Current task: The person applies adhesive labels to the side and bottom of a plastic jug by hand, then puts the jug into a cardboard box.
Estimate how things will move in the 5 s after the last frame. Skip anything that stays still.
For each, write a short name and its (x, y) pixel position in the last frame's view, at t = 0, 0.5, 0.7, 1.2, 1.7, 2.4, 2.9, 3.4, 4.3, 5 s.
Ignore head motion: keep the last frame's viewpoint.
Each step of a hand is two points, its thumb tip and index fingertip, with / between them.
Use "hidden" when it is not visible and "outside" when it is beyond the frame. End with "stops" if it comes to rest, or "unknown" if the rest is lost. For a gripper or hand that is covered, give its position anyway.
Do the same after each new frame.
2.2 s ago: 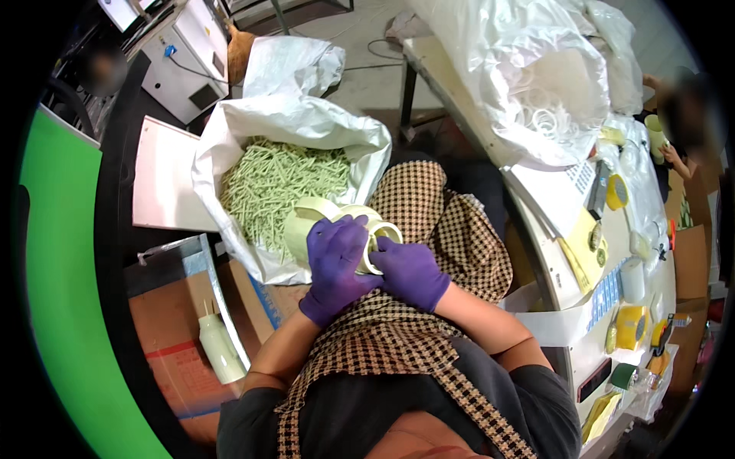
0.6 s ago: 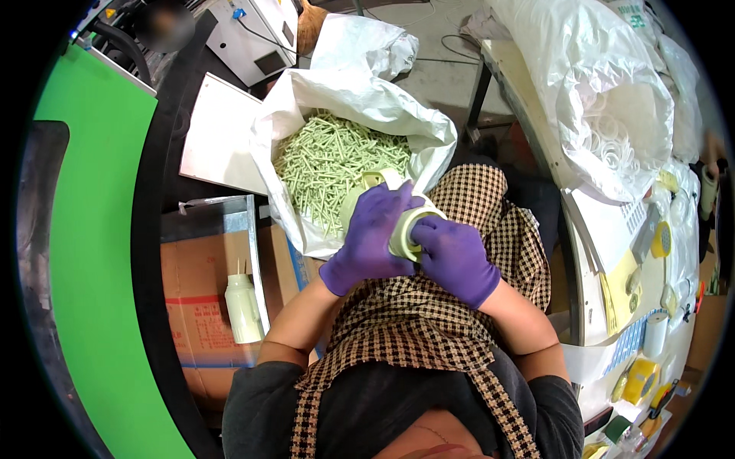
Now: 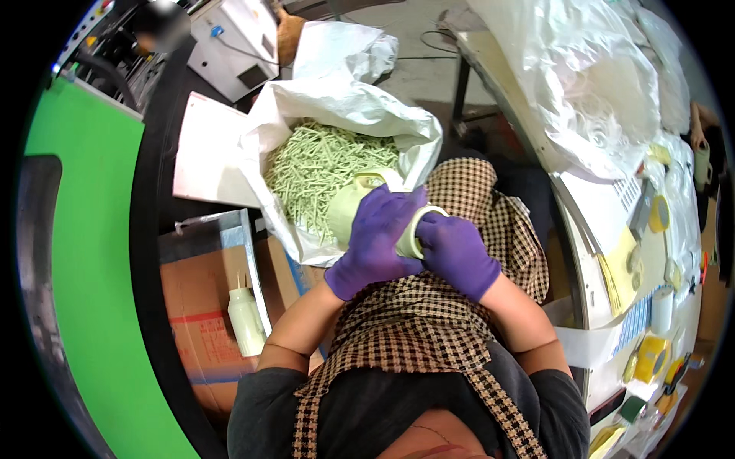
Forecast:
pale green plastic jug: (370, 212) (384, 192) (409, 195) hidden hidden (467, 206) (454, 209) (466, 225) (463, 251) (503, 242)
small blade with wrapped handle: (634, 256) (634, 256) (634, 256) (634, 256) (634, 256) (634, 256) (634, 256) (634, 256) (634, 256) (632, 276)
left hand: (426, 255)/(418, 188) (444, 267)/(470, 211) (459, 279)/(498, 244) (448, 258)/(454, 190) (444, 260)/(458, 206) (440, 290)/(461, 302) (434, 294)/(456, 305) (445, 305)/(461, 316) (478, 178)/(476, 170) (601, 294)/(619, 282)
right hand: (423, 244)/(420, 239) (427, 261)/(429, 248) (451, 273)/(445, 264) (468, 267)/(461, 250) (442, 248)/(437, 239) (606, 339)/(622, 334) (607, 345)/(611, 347) (523, 183)/(522, 185) (638, 250)/(647, 247) (627, 283)/(634, 274)

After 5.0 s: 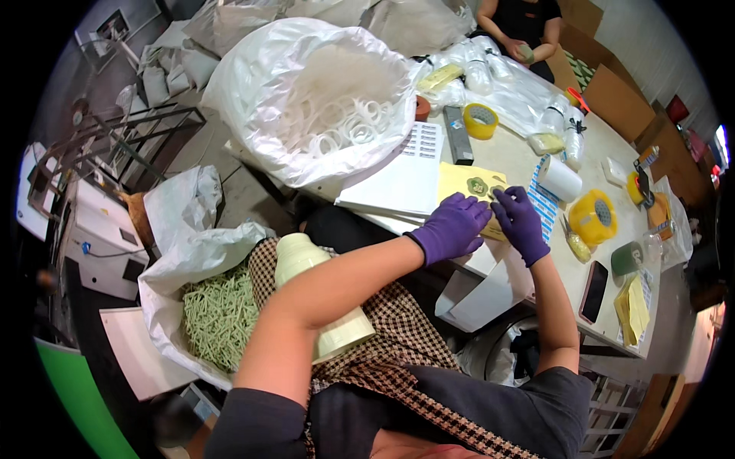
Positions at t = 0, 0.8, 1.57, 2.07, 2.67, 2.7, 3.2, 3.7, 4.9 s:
pale green plastic jug: (322, 296) (322, 296) (322, 296) (292, 328) (301, 327) (302, 325) (307, 291) (321, 306) (332, 312)
small blade with wrapped handle: (497, 195) (490, 205) hidden hidden hidden hidden (482, 223) hidden hidden
green flower sticker: (478, 186) (478, 186) (501, 168) (329, 322) (328, 327) (328, 325) (334, 307) (340, 291) hidden
left hand: (475, 240)/(482, 215) (468, 244)/(478, 222) (415, 218)/(410, 198) (247, 276)/(257, 272) (256, 274)/(259, 272) (256, 273)/(258, 272) (374, 335)/(366, 302) (424, 227)/(419, 190) (293, 263)/(292, 240)
right hand: (495, 207)/(496, 192) (489, 208)/(490, 202) (506, 210)/(505, 186) (353, 338)/(335, 325) (352, 345)/(328, 331) (358, 344)/(333, 328) (485, 230)/(484, 216) (454, 184)/(453, 176) (348, 308)/(324, 299)

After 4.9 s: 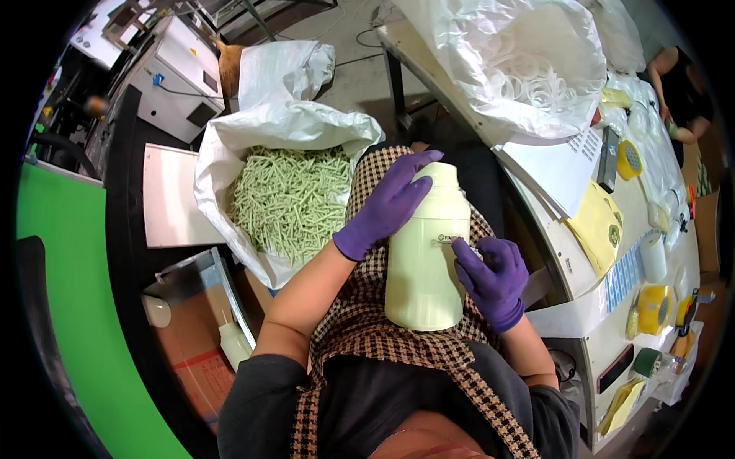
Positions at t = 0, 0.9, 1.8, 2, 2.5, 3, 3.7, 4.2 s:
pale green plastic jug: (234, 345) (234, 345) (234, 345) (234, 345) (199, 342) (342, 226) (345, 225) (334, 235)
pale green plastic sprue: hidden hidden hidden (223, 322) hidden hidden (500, 209) (501, 211)
left hand: (427, 183)/(437, 158) (428, 251)/(452, 162) (313, 250)/(314, 236) (258, 344)/(259, 341) (227, 354)/(230, 350) (328, 305)/(320, 275) (270, 238)/(285, 236) (271, 252)/(279, 241)
right hand: (463, 260)/(456, 241) (545, 245)/(553, 215) (622, 226)/(614, 191) (508, 387)/(480, 385) (436, 391)/(397, 391) (427, 192)/(409, 170) (431, 261)/(457, 197) (421, 268)/(452, 223)

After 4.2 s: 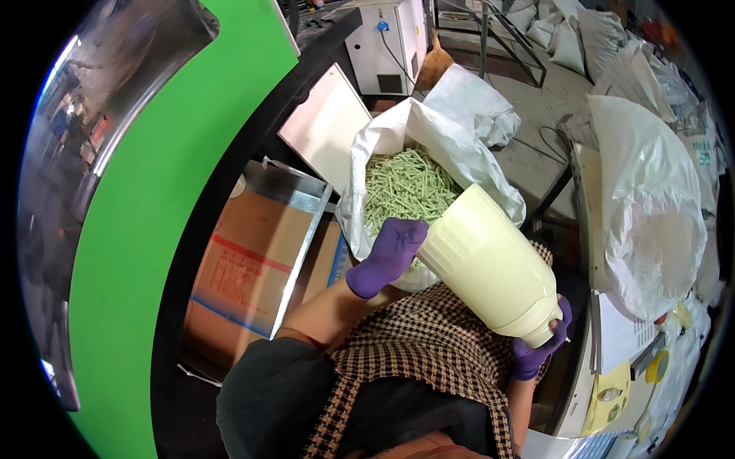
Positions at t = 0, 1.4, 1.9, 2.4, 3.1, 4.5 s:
pale green plastic jug: (490, 266) (475, 255) (520, 253) (545, 245) (518, 262) (585, 287)
pale green plastic sprue: (565, 337) (475, 289) hidden hidden hidden hidden
left hand: (431, 237)/(438, 235) (470, 308)/(478, 242) (474, 285)/(491, 241) (455, 279)/(458, 219) (463, 290)/(468, 242) (492, 312)/(507, 289)
right hand: (513, 332)/(556, 316) (465, 322)/(482, 292) (466, 305)/(475, 273) (650, 253)/(654, 246) (489, 312)/(495, 301) (497, 335)/(507, 318)

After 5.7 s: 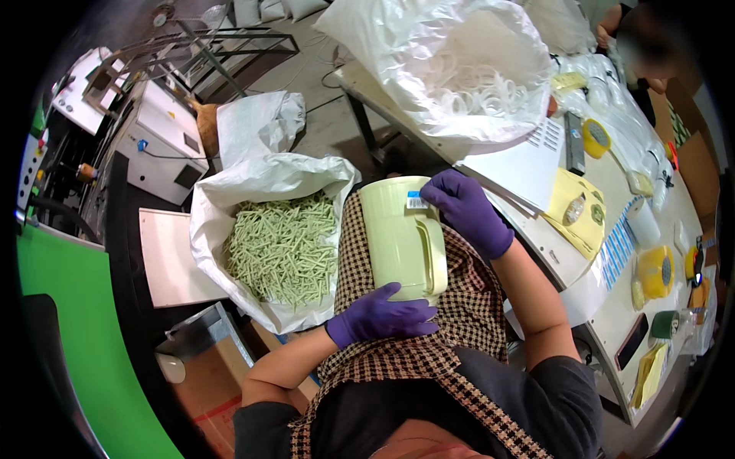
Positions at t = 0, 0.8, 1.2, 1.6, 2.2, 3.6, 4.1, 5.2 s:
pale green plastic jug: (403, 241) (388, 248) (428, 268) (438, 247) (438, 247) (398, 269) (401, 272) (410, 264)
small blade with wrapped handle: (574, 209) (574, 209) (572, 202) (615, 232) (596, 230) hidden hidden hidden
green flower sticker: (597, 213) (597, 213) (597, 213) (597, 213) (597, 213) (423, 267) (414, 273) hidden
left hand: (413, 323)/(433, 326) (373, 313)/(374, 289) (381, 192)/(415, 192) (402, 173)/(428, 151) (565, 267)/(579, 240) (385, 187)/(384, 190) (383, 188)/(379, 191) (494, 188)/(501, 181)
right hand: (430, 194)/(430, 195) (483, 206)/(498, 194) (567, 202)/(587, 189) (607, 236)/(613, 217) (595, 235)/(597, 225) (434, 302)/(428, 277) (485, 294)/(482, 267) (534, 156)/(534, 149)

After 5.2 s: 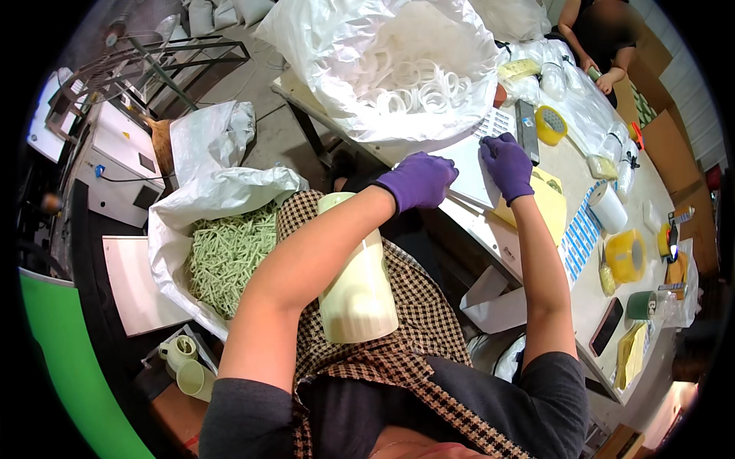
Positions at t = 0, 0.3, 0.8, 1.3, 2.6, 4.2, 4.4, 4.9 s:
pale green plastic jug: (356, 275) (356, 275) (354, 282) (356, 280) (364, 291) hidden hidden hidden
pale green plastic jug: (197, 381) (197, 381) (197, 381) (197, 381) (197, 381) (227, 303) (268, 277) (259, 302)
black-lettered brand label: hidden hidden (358, 269) (355, 266) (370, 294) hidden hidden hidden
left hand: (441, 187)/(448, 179) (405, 168)/(413, 154) (321, 211)/(335, 192) (355, 255)/(337, 192) (315, 200)/(334, 203) (189, 358)/(182, 346) (242, 335)/(214, 320) (292, 325)/(237, 284)
right hand: (484, 149)/(483, 142) (527, 129)/(518, 125) (384, 285)/(366, 267) (381, 285)/(358, 267) (350, 223)/(343, 205) (284, 299)/(281, 240) (308, 239)/(300, 203) (288, 317)/(254, 265)

